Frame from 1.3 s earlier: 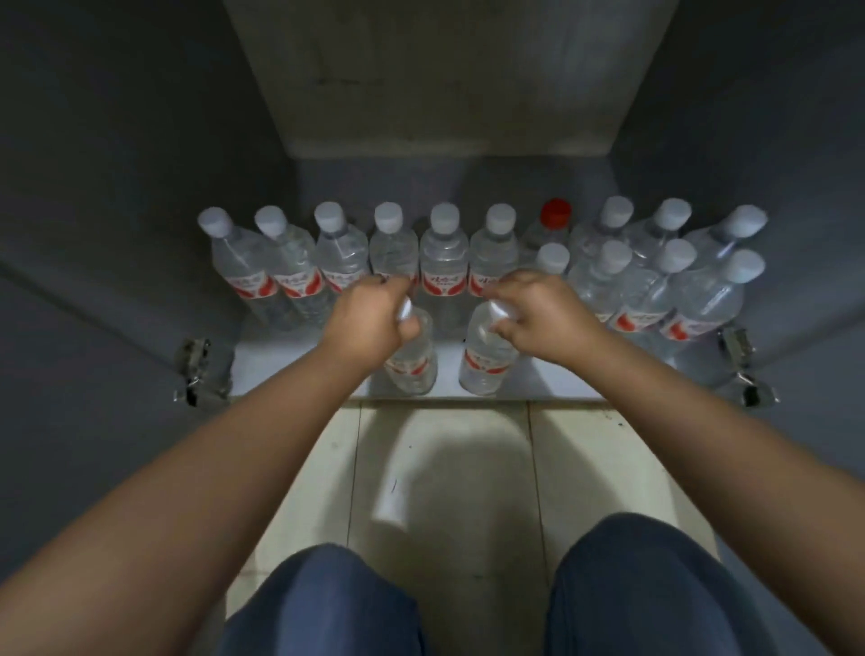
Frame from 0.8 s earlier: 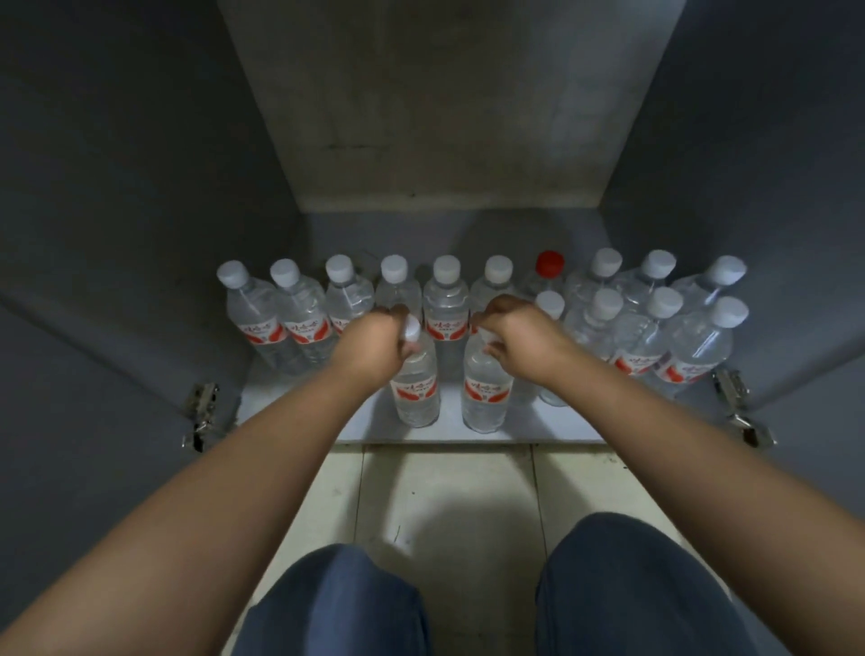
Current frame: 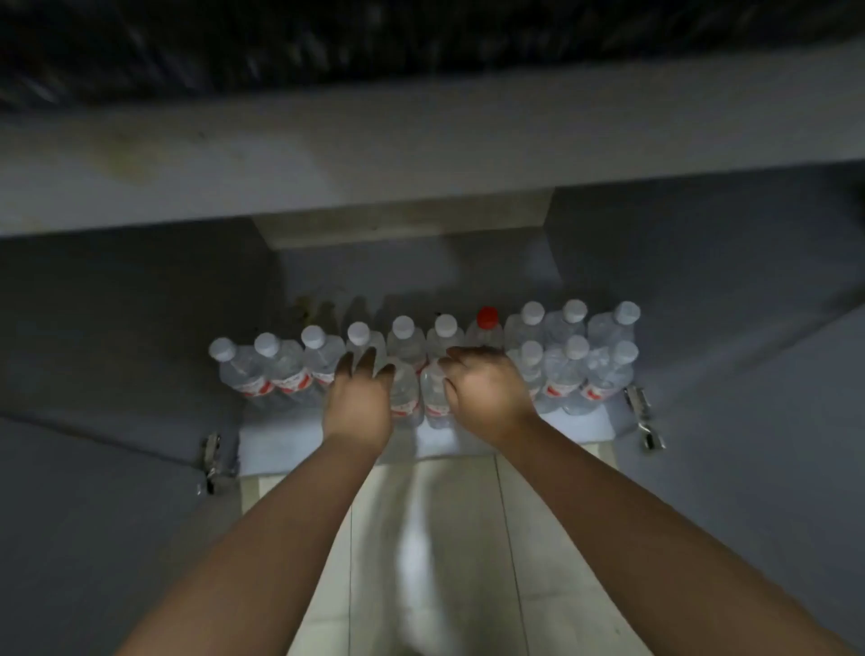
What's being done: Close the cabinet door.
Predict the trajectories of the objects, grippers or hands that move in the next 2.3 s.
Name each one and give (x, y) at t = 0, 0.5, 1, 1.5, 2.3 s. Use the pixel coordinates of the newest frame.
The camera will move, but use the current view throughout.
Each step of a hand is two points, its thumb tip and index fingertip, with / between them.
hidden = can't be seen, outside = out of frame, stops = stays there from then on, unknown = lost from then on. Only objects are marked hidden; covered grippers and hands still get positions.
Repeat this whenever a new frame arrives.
gray cabinet door: (88, 534) (88, 534) (88, 534) (88, 534) (87, 506)
left hand: (374, 388)/(391, 350) outside/(636, 469) unknown
right hand: (460, 435)/(452, 415) outside unknown

